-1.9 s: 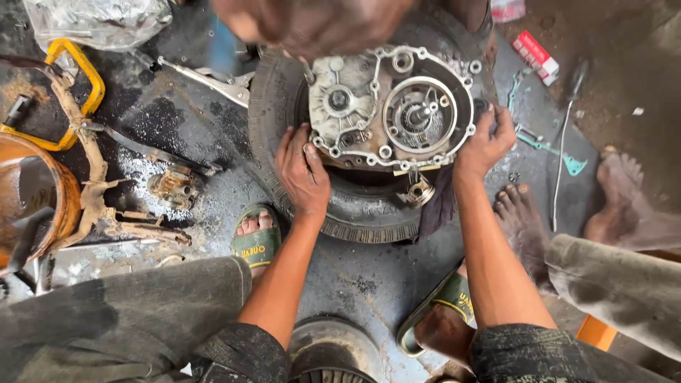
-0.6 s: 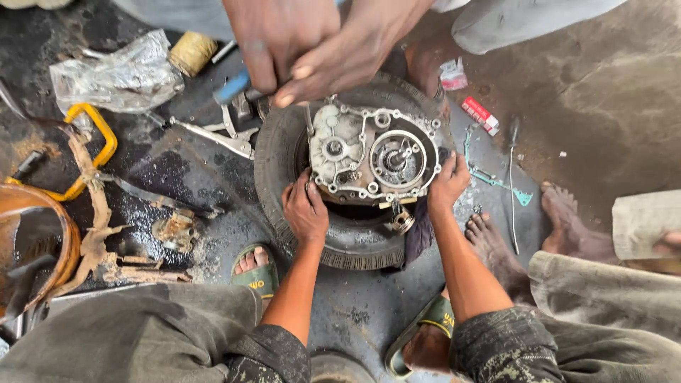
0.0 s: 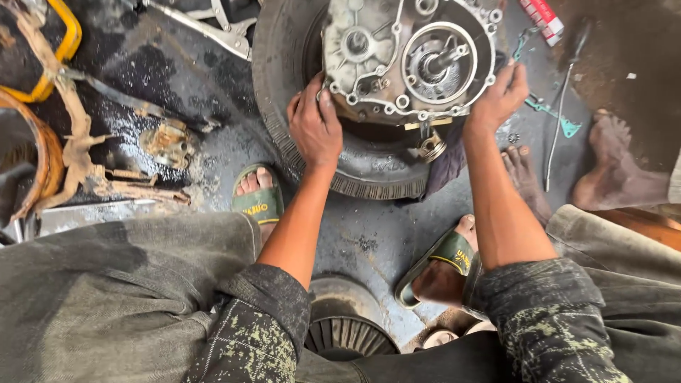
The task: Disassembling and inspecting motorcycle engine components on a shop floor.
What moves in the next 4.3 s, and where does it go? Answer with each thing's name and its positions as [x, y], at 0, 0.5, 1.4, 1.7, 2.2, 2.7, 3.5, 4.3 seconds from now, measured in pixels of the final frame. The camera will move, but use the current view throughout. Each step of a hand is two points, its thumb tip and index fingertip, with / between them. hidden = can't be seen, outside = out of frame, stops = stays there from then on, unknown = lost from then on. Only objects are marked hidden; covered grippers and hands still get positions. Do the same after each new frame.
right hand: [512, 61]/[502, 80] [511, 58]/[497, 72] [511, 55]/[499, 74] [511, 55]/[499, 74] [510, 54]/[497, 69] stops

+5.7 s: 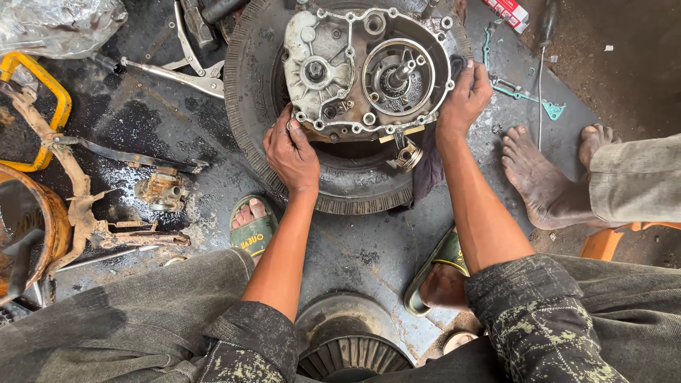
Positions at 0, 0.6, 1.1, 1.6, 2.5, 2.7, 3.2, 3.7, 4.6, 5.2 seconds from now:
metal engine crankcase: [367, 73] [373, 69] [375, 69] [379, 67] [382, 64] [370, 69] stops
dark purple rag: [427, 170] [430, 168] [432, 166] [435, 167] [440, 159] [430, 168] stops
right hand: [471, 62]/[459, 73] [475, 61]/[466, 78] [479, 60]/[468, 78] [483, 59]/[474, 76] [486, 59]/[484, 60] [474, 59]/[464, 75] [471, 60]/[461, 73] stops

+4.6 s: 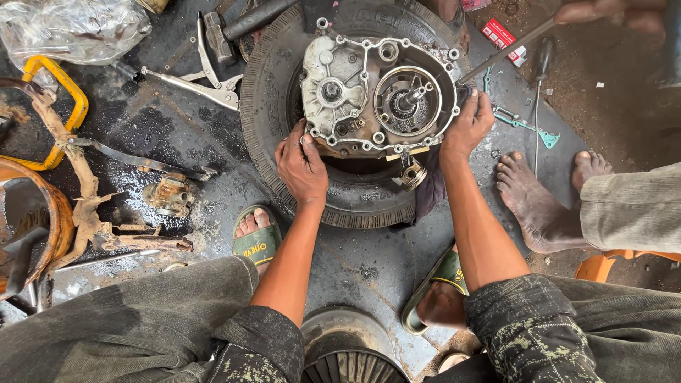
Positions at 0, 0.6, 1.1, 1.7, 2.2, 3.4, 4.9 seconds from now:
dark purple rag: [431, 189] [431, 187] [430, 190] [450, 166] [441, 179] [438, 186] [437, 191]
right hand: [475, 90]/[464, 106] [477, 89]/[466, 103] [477, 90]/[465, 98] [529, 97]/[522, 79] [488, 105]/[478, 105] [485, 99]/[472, 110] [487, 99]/[474, 116]

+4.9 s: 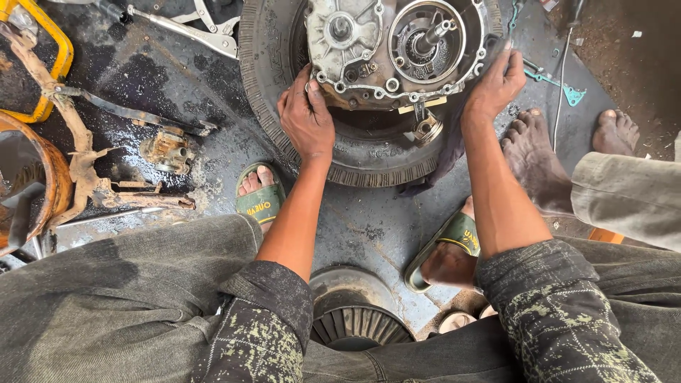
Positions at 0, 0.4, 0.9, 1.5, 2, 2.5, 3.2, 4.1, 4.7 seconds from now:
metal engine crankcase: [394, 45] [393, 43] [392, 41] [389, 34] [386, 31] [387, 33] [373, 59] [385, 83] outside
dark purple rag: [449, 147] [451, 148] [448, 146] [497, 69] [534, 86] [498, 96] [507, 104] stops
left hand: [312, 80]/[309, 64] [311, 79]/[307, 64] [310, 79]/[306, 64] [313, 81]/[308, 67] [309, 78]/[304, 65] [310, 77]/[305, 64] [295, 25]/[303, 44] [306, 41]/[306, 54] [206, 4]/outside
right hand: [510, 43]/[495, 63] [510, 41]/[494, 63] [508, 42]/[491, 62] [565, 19]/[568, 16] [625, 39]/[635, 32] [559, 58]/[567, 50] [494, 65]/[497, 63] [477, 13]/[468, 24] outside

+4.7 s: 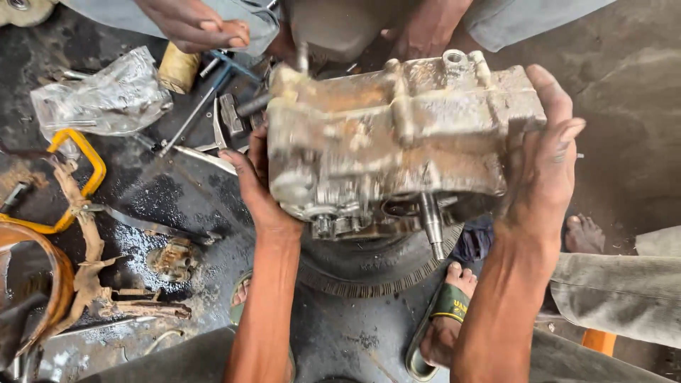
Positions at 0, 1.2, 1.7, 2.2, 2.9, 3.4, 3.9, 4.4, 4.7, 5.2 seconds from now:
metal engine crankcase: [399, 144] [233, 287] [210, 292] [317, 230] [320, 214] [304, 180] [368, 154] [380, 138] [392, 171] [405, 170]
dark purple rag: [473, 240] [473, 240] [473, 240] [473, 240] [473, 240] [473, 240] [473, 240] [473, 240] [473, 240] [484, 226]
left hand: [227, 155]/[279, 127] [467, 288]/[434, 287] [446, 294]/[422, 287] [416, 287]/[411, 270] [275, 255]/[288, 249] [313, 236]/[329, 221] [367, 215]/[332, 209] [379, 221]/[348, 222] [375, 221]/[341, 220] [383, 210]/[369, 210]

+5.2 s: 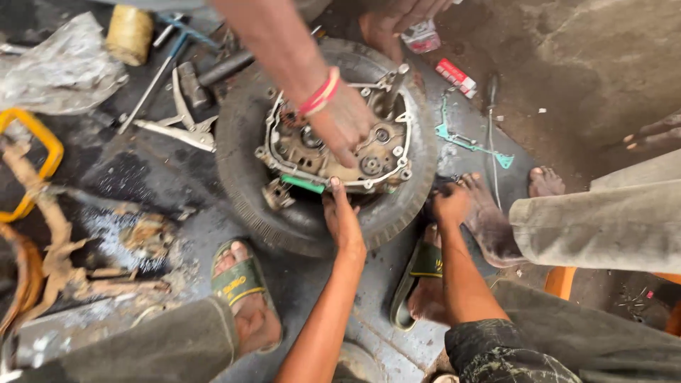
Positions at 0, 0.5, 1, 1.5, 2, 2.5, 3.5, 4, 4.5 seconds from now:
dark purple rag: [438, 195] [442, 210] [468, 259] [478, 271] [383, 212] [292, 210] [245, 234] [295, 220] [277, 225]
left hand: [337, 184]/[326, 186] [413, 186]/[430, 184] [501, 248]/[494, 254] [523, 263]/[509, 253] [387, 185]/[381, 187] [312, 182]/[305, 179] [232, 178]/[239, 175] [276, 172]/[290, 171] [244, 177]/[257, 174]
right hand: [436, 190]/[444, 182] [451, 172]/[448, 171] [488, 160]/[465, 160] [460, 158]/[445, 165] [405, 175]/[390, 184] [319, 175]/[311, 170] [261, 212]/[249, 208] [293, 190]/[299, 186] [284, 197]/[293, 193]

